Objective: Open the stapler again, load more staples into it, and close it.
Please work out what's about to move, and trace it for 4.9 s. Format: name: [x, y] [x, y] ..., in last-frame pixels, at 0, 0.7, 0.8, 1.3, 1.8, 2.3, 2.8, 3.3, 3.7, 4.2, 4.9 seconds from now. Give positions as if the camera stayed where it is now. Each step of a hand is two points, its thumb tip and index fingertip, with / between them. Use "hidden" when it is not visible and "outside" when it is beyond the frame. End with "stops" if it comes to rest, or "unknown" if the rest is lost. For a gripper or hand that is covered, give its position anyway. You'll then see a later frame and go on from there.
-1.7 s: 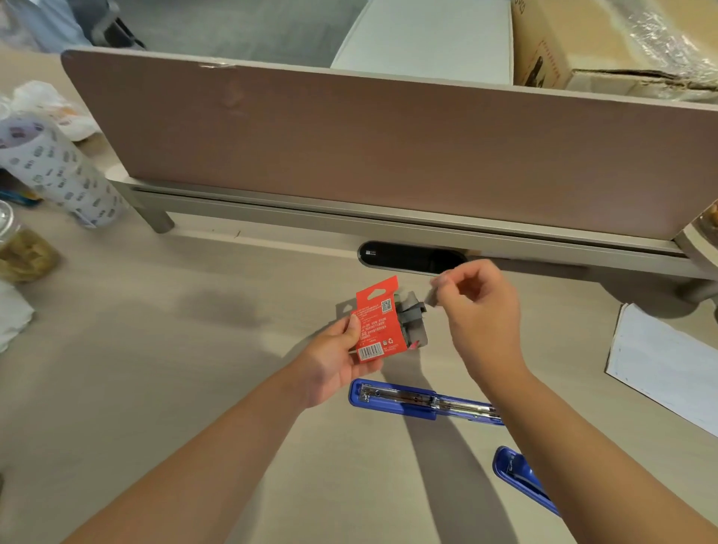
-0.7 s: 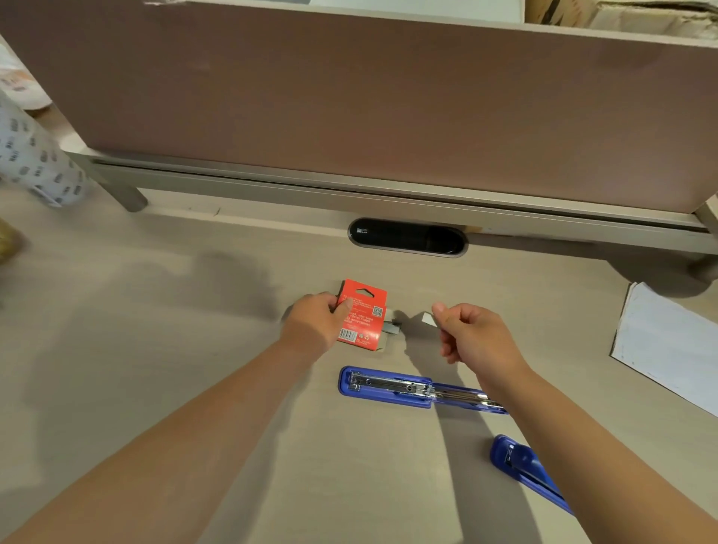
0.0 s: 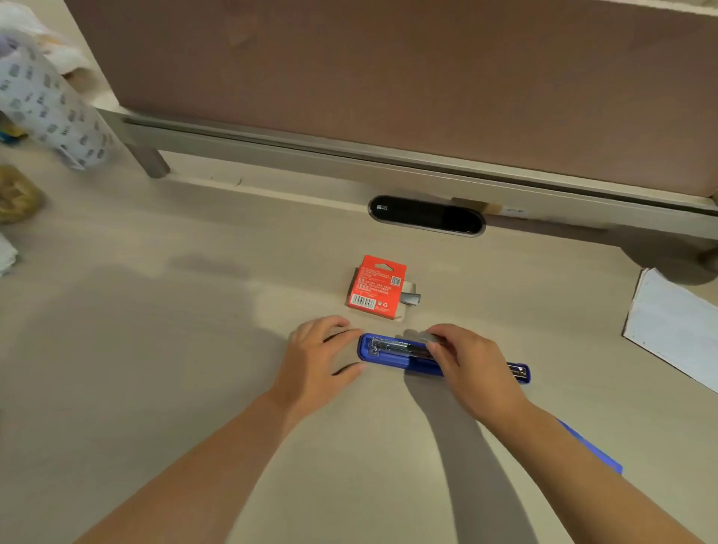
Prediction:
strip of staples: [427, 338] [400, 347] [399, 346] [397, 345] [394, 345] [395, 344] [396, 345] [388, 343] [390, 344] [404, 348] [394, 344]
right hand: [429, 339]/[422, 338] [412, 353]/[400, 342] [410, 353]/[398, 342] [409, 353]/[397, 344] [403, 349]/[395, 339] [402, 352]/[396, 338] [402, 356]/[395, 340] [395, 353]/[388, 341] [398, 352]/[391, 341] stops

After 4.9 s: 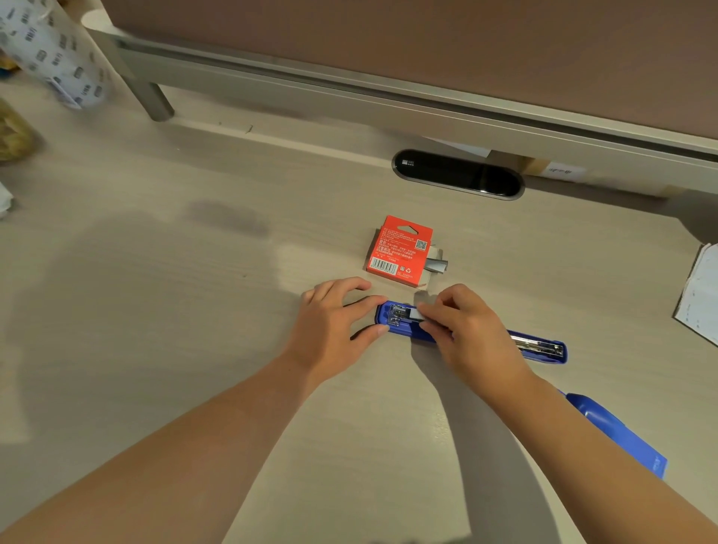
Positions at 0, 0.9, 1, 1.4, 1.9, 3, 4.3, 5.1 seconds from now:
right hand: [426, 325]/[419, 311] [413, 318]/[412, 313] [414, 311]/[414, 311] [417, 307]/[416, 305] [417, 318]/[405, 304] [450, 286]/[453, 278] [427, 316]/[423, 307] [426, 327]/[433, 290]

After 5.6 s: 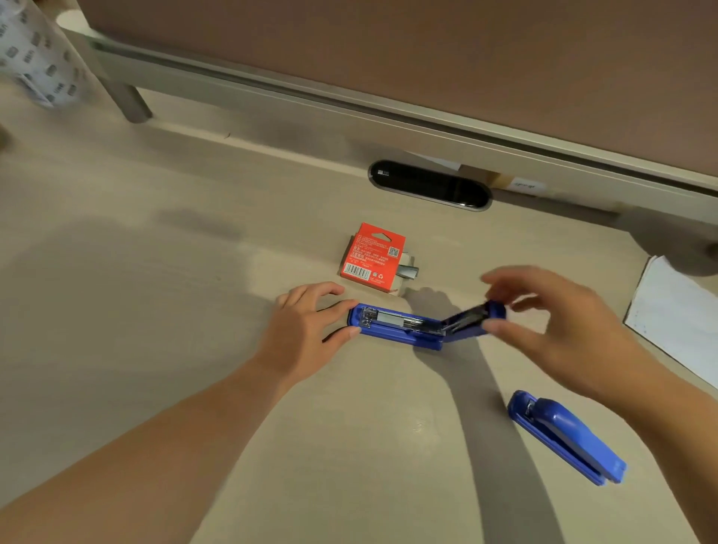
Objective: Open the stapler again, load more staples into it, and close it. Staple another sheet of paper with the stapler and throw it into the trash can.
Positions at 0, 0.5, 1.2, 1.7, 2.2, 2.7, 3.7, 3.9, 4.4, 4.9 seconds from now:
blue stapler: [426, 328] [388, 321] [466, 316] [543, 374] [543, 374] [535, 351] [521, 345] [513, 339] [507, 336] [506, 335]
white sheet of paper: [675, 316] [675, 316] [675, 316] [675, 316] outside [576, 220] [485, 319] [484, 314] [469, 312] [461, 308]
left hand: [352, 326]/[350, 305] [352, 327]/[349, 307] [383, 317]/[388, 294] [634, 303]/[643, 295] [674, 323]/[656, 321] [504, 260]/[496, 253] [451, 346]/[443, 336] [452, 347]/[442, 343] [418, 290]/[419, 307] [419, 293]/[426, 289]
right hand: [482, 321]/[478, 286] [389, 310]/[398, 307] [481, 327]/[481, 314] outside outside [566, 312]/[562, 312] [552, 294]/[543, 312] [545, 313]/[540, 313] [541, 310]/[541, 312] [539, 304]/[531, 304]

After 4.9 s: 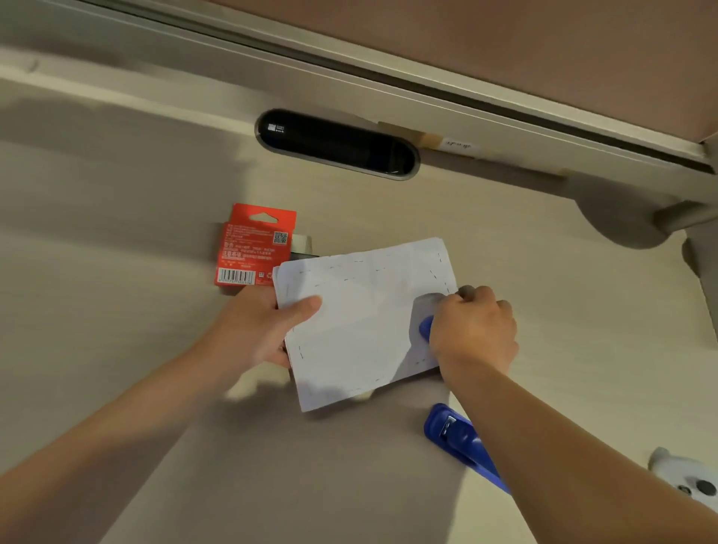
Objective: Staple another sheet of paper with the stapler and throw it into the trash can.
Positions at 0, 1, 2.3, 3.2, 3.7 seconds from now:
blue stapler: [433, 332] [474, 387] [474, 387] [474, 387] hidden
white sheet of paper: [365, 322] [357, 259] hidden hidden outside
left hand: [318, 299]/[328, 293] [229, 242]/[242, 254] unknown
right hand: [467, 299]/[461, 295] [488, 294]/[519, 198] unknown

